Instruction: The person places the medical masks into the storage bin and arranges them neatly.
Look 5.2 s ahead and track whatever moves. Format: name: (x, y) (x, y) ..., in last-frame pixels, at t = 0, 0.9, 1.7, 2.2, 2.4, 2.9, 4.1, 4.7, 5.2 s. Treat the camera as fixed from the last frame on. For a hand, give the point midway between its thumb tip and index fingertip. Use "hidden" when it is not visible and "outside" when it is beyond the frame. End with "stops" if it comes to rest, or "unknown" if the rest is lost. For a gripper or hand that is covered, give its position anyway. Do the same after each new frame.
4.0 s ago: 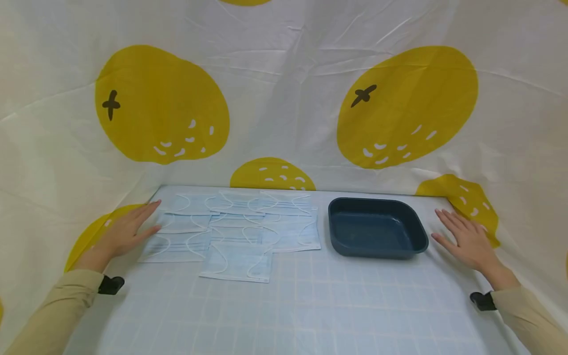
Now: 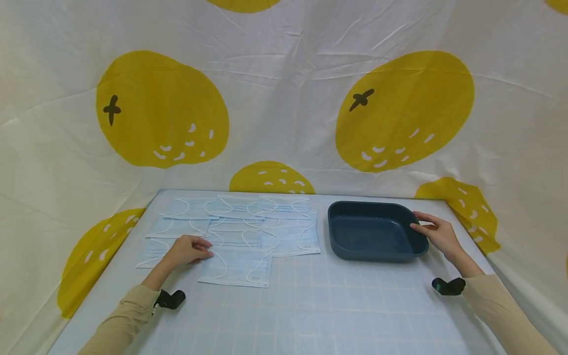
light blue medical mask: (236, 267) (236, 268) (239, 268) (240, 267) (241, 264) (252, 256) (286, 237) (308, 228) (323, 224)
left hand: (208, 255) (209, 247) (211, 249) (215, 243) (217, 241) (224, 233) (255, 215) (276, 210) (292, 209)

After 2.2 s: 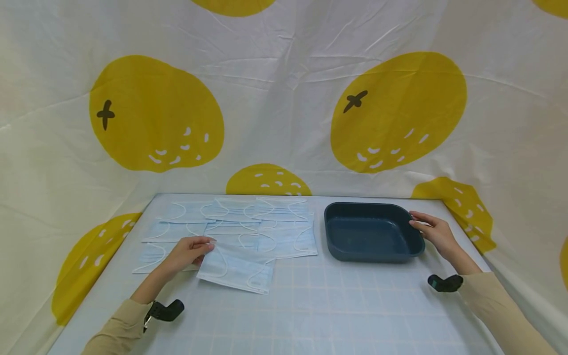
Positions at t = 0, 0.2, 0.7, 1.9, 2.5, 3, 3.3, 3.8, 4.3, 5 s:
light blue medical mask: (237, 270) (238, 267) (248, 259) (282, 239) (304, 230) (319, 226) (330, 224) (342, 221) (354, 221) (364, 222)
left hand: (212, 246) (213, 245) (220, 236) (251, 218) (272, 213) (288, 211) (298, 209) (312, 205) (324, 206) (338, 203)

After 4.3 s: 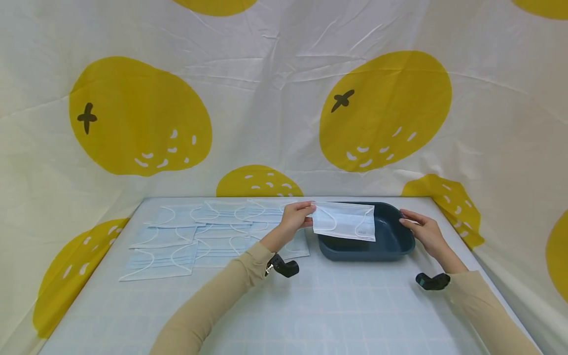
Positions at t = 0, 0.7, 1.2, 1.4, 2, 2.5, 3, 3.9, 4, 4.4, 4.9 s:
light blue medical mask: (344, 221) (355, 221) (361, 222) (361, 223) (366, 224) (369, 226) (368, 229) (367, 231) (366, 231) (364, 232) (362, 236)
left hand: (315, 206) (328, 203) (336, 206) (338, 207) (344, 209) (348, 210) (345, 212) (342, 216) (342, 215) (337, 215) (334, 214)

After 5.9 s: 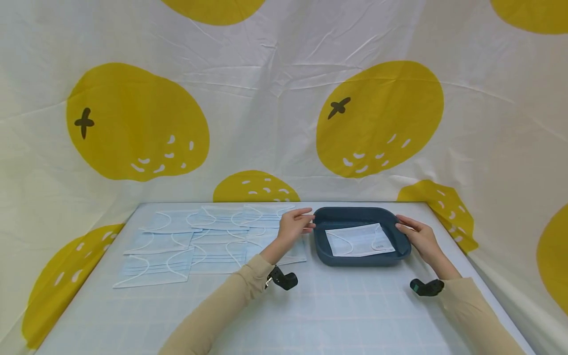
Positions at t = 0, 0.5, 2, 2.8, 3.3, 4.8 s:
left hand: (311, 214) (291, 214) (226, 227) (183, 235) (161, 234) (119, 253)

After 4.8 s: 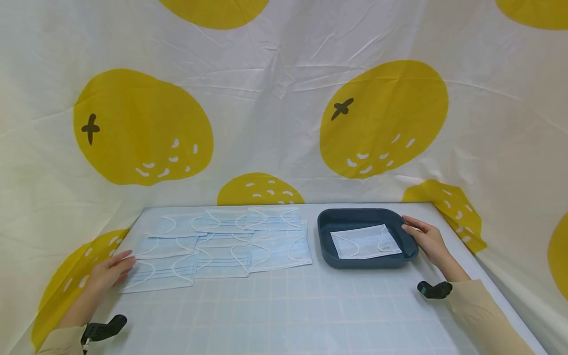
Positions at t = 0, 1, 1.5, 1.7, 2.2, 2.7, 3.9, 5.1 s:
light blue medical mask: (160, 273) (166, 274) (168, 274) (170, 275) (174, 275) (176, 270) (179, 263) (174, 265)
left hand: (125, 257) (128, 269) (130, 269) (132, 269) (135, 270) (135, 262) (141, 251) (137, 251)

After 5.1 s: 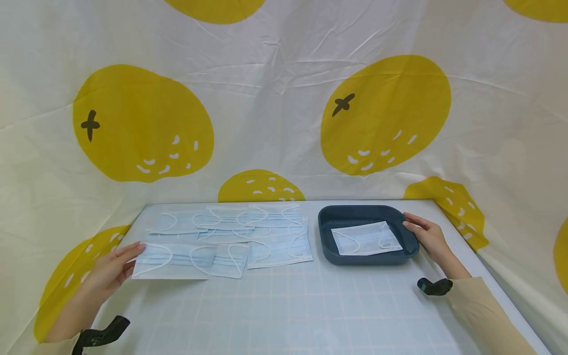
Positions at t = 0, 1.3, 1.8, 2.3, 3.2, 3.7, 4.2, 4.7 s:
light blue medical mask: (175, 261) (176, 272) (172, 272) (184, 263) (223, 246) (241, 239) (259, 235) (274, 231)
left hand: (137, 247) (134, 271) (130, 265) (142, 254) (189, 236) (208, 229) (225, 223) (241, 220)

